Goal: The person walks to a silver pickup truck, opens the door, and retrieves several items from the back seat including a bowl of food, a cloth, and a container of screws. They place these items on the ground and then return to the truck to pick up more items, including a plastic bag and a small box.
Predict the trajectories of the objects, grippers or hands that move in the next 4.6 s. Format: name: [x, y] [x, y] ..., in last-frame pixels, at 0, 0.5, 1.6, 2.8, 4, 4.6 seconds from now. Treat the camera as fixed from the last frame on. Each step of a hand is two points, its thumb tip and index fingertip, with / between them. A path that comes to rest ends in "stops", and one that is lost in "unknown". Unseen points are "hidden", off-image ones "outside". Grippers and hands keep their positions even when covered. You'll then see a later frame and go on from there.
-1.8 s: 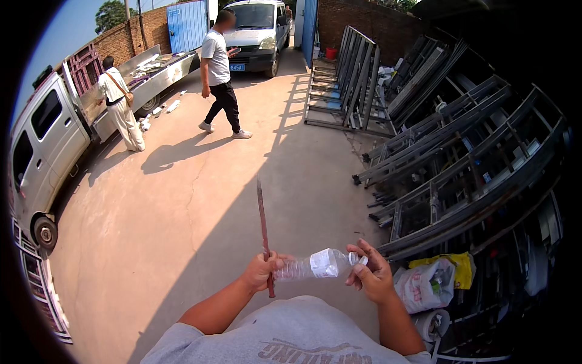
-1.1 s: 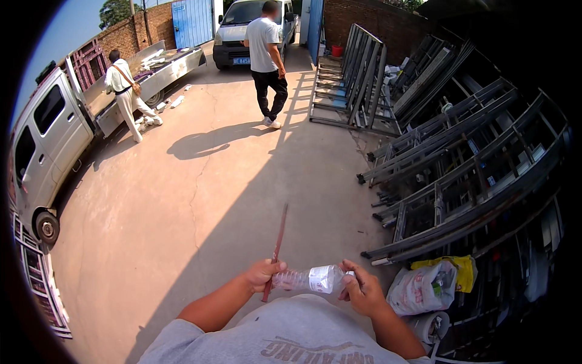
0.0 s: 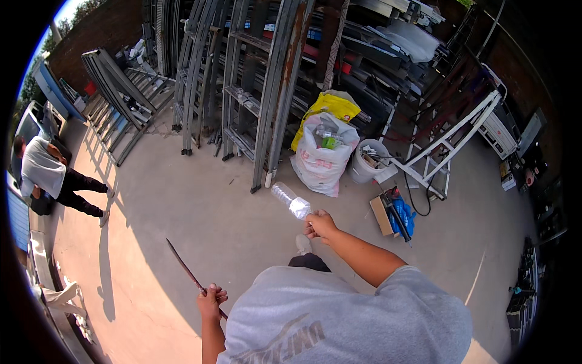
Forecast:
clear plastic water bottle: [291, 201] [335, 135] hidden hidden hidden hidden
long red steel chisel: [195, 278] [225, 311] [279, 345] hidden outside hidden
left hand: [212, 284]/[216, 289] [237, 323]/[234, 333] [284, 346]/[293, 348] outside outside outside
right hand: [306, 216]/[308, 218] [338, 153]/[339, 157] [244, 207]/[247, 207] [152, 331]/[153, 327] outside unknown

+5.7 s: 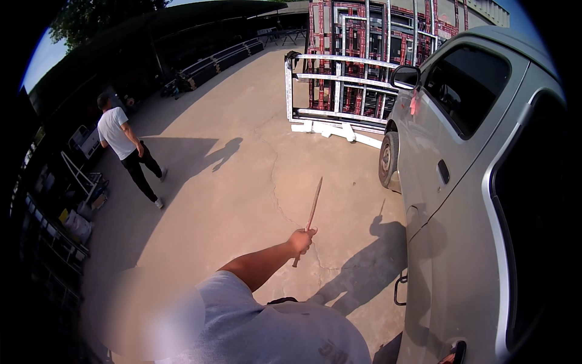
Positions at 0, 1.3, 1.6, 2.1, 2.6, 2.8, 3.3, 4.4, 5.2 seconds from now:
long red steel chisel: [310, 221] [427, 180] [408, 170] [332, 118] [299, 110] [294, 103] [305, 102] [277, 319] outside
silver truck front door: [444, 130] [444, 122] [435, 118] [376, 99] [351, 83] [342, 78] [355, 86] [350, 105] hidden
silver truck rear door: [486, 264] [472, 272] [471, 276] [460, 287] [451, 255] [430, 235] [414, 271] [440, 190] [440, 190]
left hand: [316, 228]/[308, 237] [436, 173]/[427, 182] [419, 167]/[408, 175] [338, 126]/[339, 136] [311, 114]/[310, 119] [306, 109]/[305, 114] [315, 111]/[313, 116] [272, 307]/[274, 299] outside
right hand: [463, 359]/[462, 350] outside outside outside [304, 362]/outside [289, 325]/[282, 325] [289, 302]/[287, 304] [232, 349]/[239, 351] outside

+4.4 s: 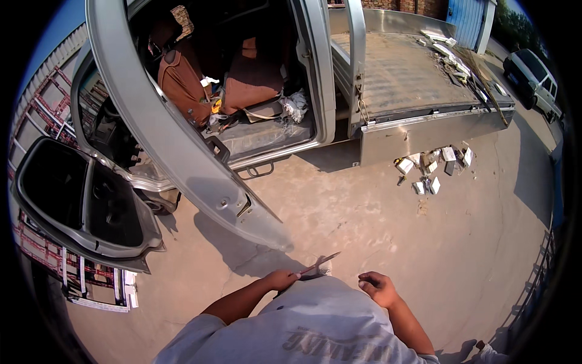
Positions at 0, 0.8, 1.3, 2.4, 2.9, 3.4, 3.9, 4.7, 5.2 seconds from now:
long red steel chisel: [312, 268] [369, 184] [330, 175] [443, 138] [366, 178] [292, 128] [265, 96] [262, 82] hidden
left hand: [300, 276]/[293, 279] [353, 196]/[345, 199] [309, 169]/[309, 175] [291, 178]/[290, 183] [274, 192]/[274, 197] [274, 193]/[277, 195] [252, 167]/[251, 168] [216, 128]/[218, 128] [228, 98]/[230, 98]
right hand: [361, 284]/[361, 278] [388, 183]/[387, 171] [347, 171]/[346, 169] [432, 133]/[430, 142] [372, 183]/[376, 188] [305, 134]/[312, 143] [276, 108]/[278, 111] [272, 98]/[273, 90] [288, 115]/[288, 115]

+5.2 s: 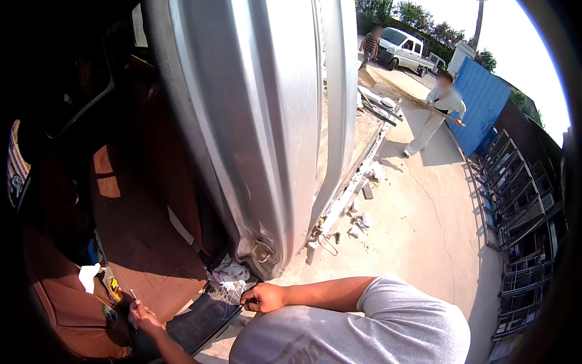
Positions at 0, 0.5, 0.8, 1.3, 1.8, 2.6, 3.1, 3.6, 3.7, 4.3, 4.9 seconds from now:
long red steel chisel: hidden hidden hidden hidden hidden [148, 254] [151, 245] [149, 243] [150, 243] [154, 242] hidden
small silver screw: [134, 296] [172, 290] [190, 294] [195, 295] [218, 301] [130, 311] hidden hidden hidden hidden hidden
pink tub holding green items: [123, 290] [123, 290] [123, 290] [123, 290] [123, 290] [123, 290] [123, 290] [129, 284] [129, 283] [98, 280] [147, 252]
left hand: [137, 302]/[140, 302] [171, 296]/[174, 298] [189, 299]/[194, 301] [193, 301]/[193, 302] [218, 307]/[215, 301] [140, 320]/[139, 319] [157, 305]/[156, 305] [137, 293]/[140, 296] [137, 294]/[139, 294] [121, 296]/[119, 295] [166, 258]/[171, 261]
right hand: [249, 308]/[244, 304] [287, 315]/[282, 312] [292, 317]/[289, 316] [291, 316]/[287, 313] [234, 307]/[237, 315] [157, 266]/[157, 258] [165, 267]/[157, 254] [165, 269]/[157, 256] [166, 269]/[158, 256] [169, 258]/[161, 253] [168, 234]/[167, 220]

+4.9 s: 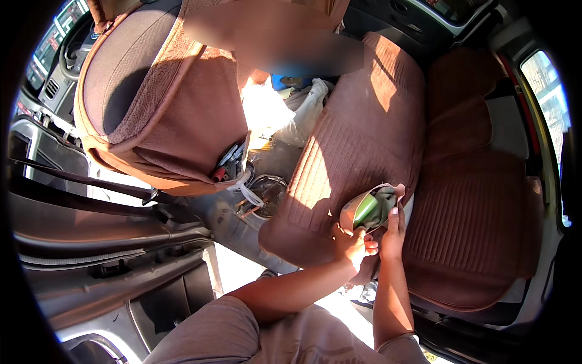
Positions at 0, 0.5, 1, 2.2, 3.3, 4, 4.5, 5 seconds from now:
pink tub holding green items: [370, 209] [375, 213] [377, 221] [377, 212] [379, 220] [377, 208] [385, 211] [381, 214]
clear bag of yellow wall plugs: [261, 144] [261, 144] [264, 147] [316, 147] [362, 196] [362, 196] [357, 193] [360, 190]
left hand: [365, 227]/[359, 230] [283, 139]/[281, 131] [266, 125]/[263, 122] [313, 145]/[309, 135] [264, 139]/[260, 135] [379, 174]/[392, 162] [353, 189]/[352, 176] [356, 176]/[354, 172]
right hand: [389, 216]/[399, 205] [407, 228]/[398, 216] [380, 255]/[389, 241] [377, 245]/[379, 232] [377, 254]/[385, 240] [379, 239]/[379, 229] [397, 212]/[398, 206] [375, 191]/[374, 183]

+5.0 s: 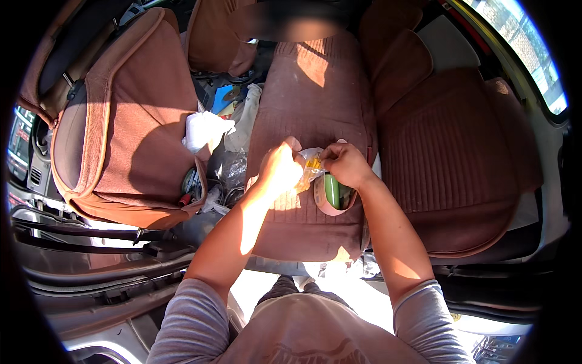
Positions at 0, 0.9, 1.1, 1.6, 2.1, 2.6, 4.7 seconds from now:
clear bag of yellow wall plugs: [308, 169] [307, 169] [311, 163] [317, 165] [316, 185] [316, 186] [308, 186]
left hand: [298, 157]/[296, 155] [313, 144]/[311, 144] [311, 149]/[311, 145] [307, 172]/[313, 165] [224, 199]/[219, 199] [207, 199]/[202, 199] [249, 201]/[245, 203]
right hand: [324, 164]/[322, 157] [323, 166]/[315, 157] [331, 155]/[325, 136] [333, 158]/[331, 154] [346, 180]/[347, 173] [345, 192]/[346, 192] [316, 202]/[324, 201]

